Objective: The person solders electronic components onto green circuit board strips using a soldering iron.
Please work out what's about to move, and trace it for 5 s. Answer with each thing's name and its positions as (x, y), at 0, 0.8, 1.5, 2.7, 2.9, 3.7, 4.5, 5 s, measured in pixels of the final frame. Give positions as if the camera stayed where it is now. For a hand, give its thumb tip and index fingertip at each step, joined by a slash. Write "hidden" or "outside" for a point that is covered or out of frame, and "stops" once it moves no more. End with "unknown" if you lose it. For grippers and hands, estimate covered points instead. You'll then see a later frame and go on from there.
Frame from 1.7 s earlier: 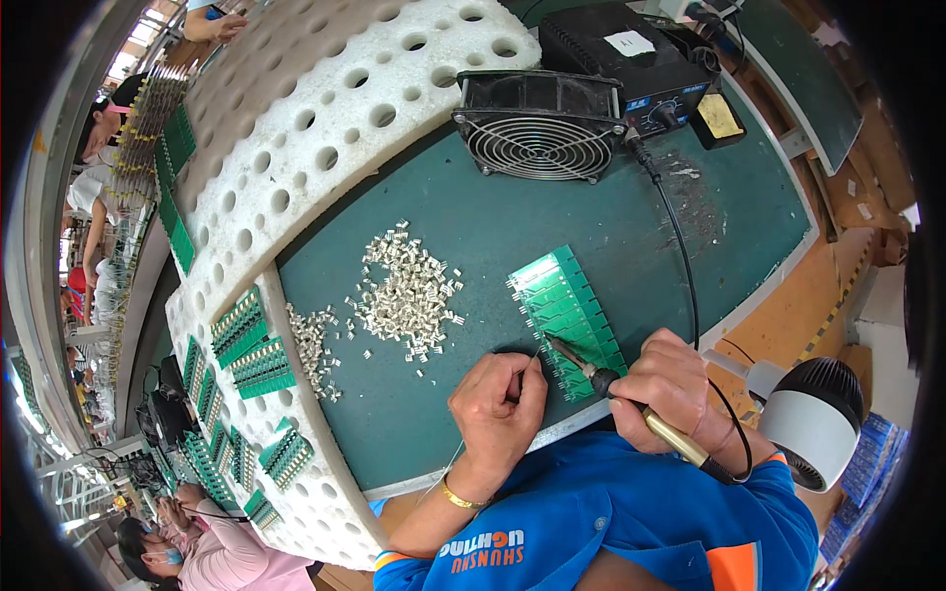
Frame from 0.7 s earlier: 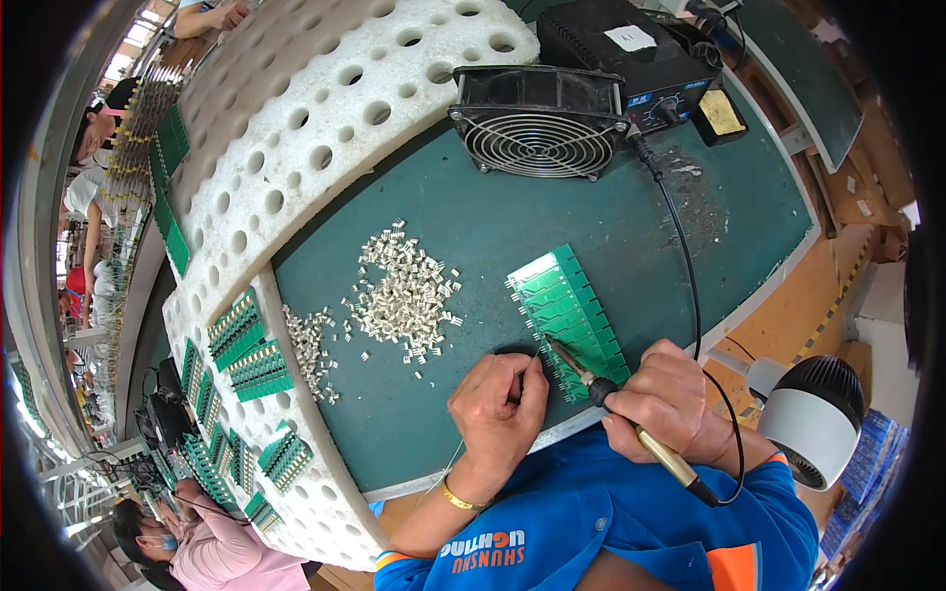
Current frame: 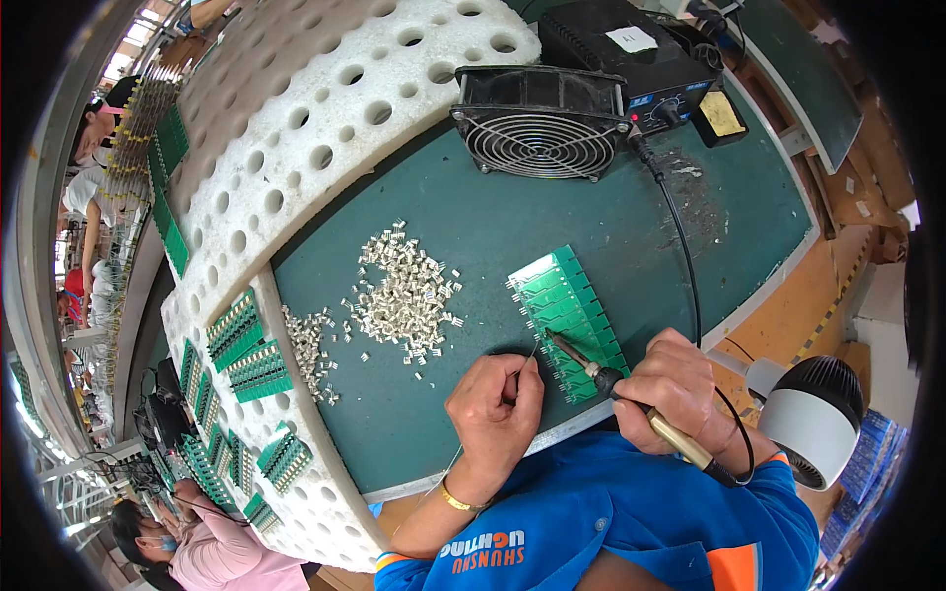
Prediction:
thin solder wire: (531, 356) (533, 357) (537, 357) (504, 366) (523, 367) (535, 366) stops
left hand: (529, 360)/(524, 365) (532, 359)/(527, 364) (535, 359)/(531, 362) (506, 369)/(501, 367) (517, 369)/(508, 371) (530, 370)/(525, 372) (536, 366)/(534, 369) (539, 370)/(534, 372)

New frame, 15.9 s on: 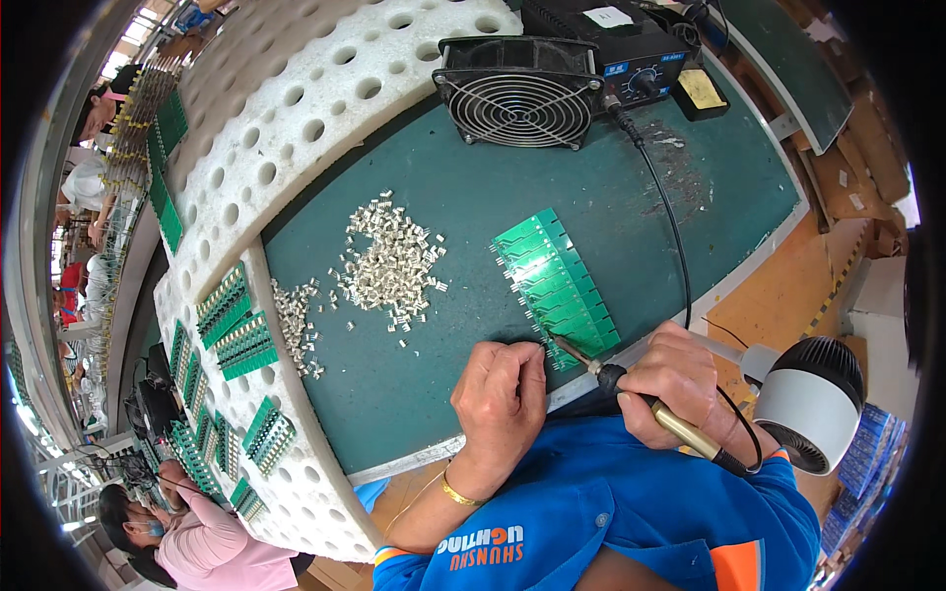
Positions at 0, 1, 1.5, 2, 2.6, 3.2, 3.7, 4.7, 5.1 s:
right hand: (618, 388)/(629, 385) (618, 401)/(630, 395) (620, 402)/(630, 397) (620, 404)/(631, 397) (624, 402)/(634, 396) (630, 399)/(644, 397) (628, 399)/(640, 397) stops

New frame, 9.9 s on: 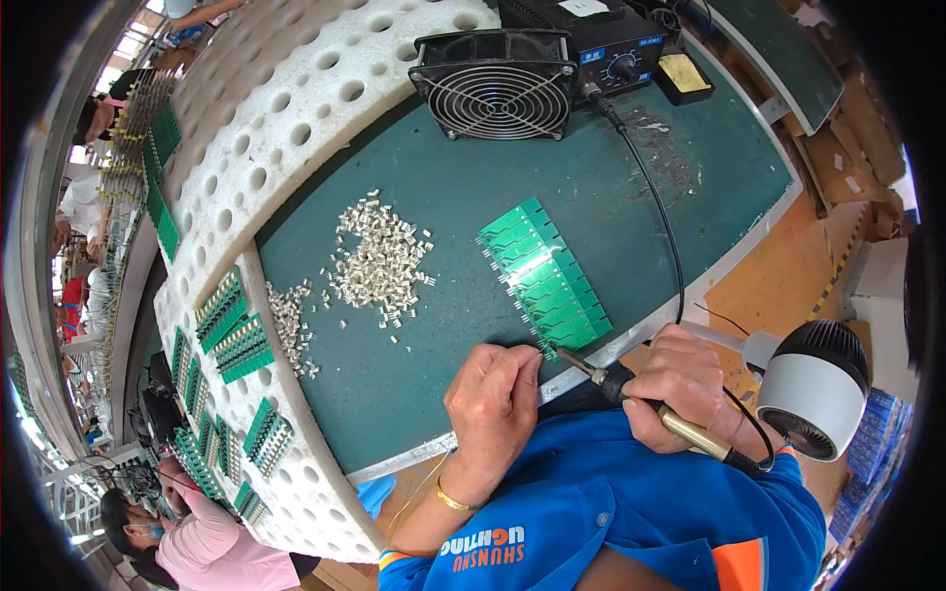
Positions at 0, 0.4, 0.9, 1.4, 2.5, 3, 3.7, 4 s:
thin solder wire: (540, 353) (531, 356) (526, 365) (521, 366) (543, 359) (544, 357) (548, 362) (550, 365)
left hand: (531, 358)/(532, 355) (524, 362)/(523, 361) (520, 369)/(510, 372) (519, 369)/(512, 376) (534, 362)/(532, 363) (533, 359)/(532, 360) (539, 364)/(538, 364) (543, 368)/(539, 367)

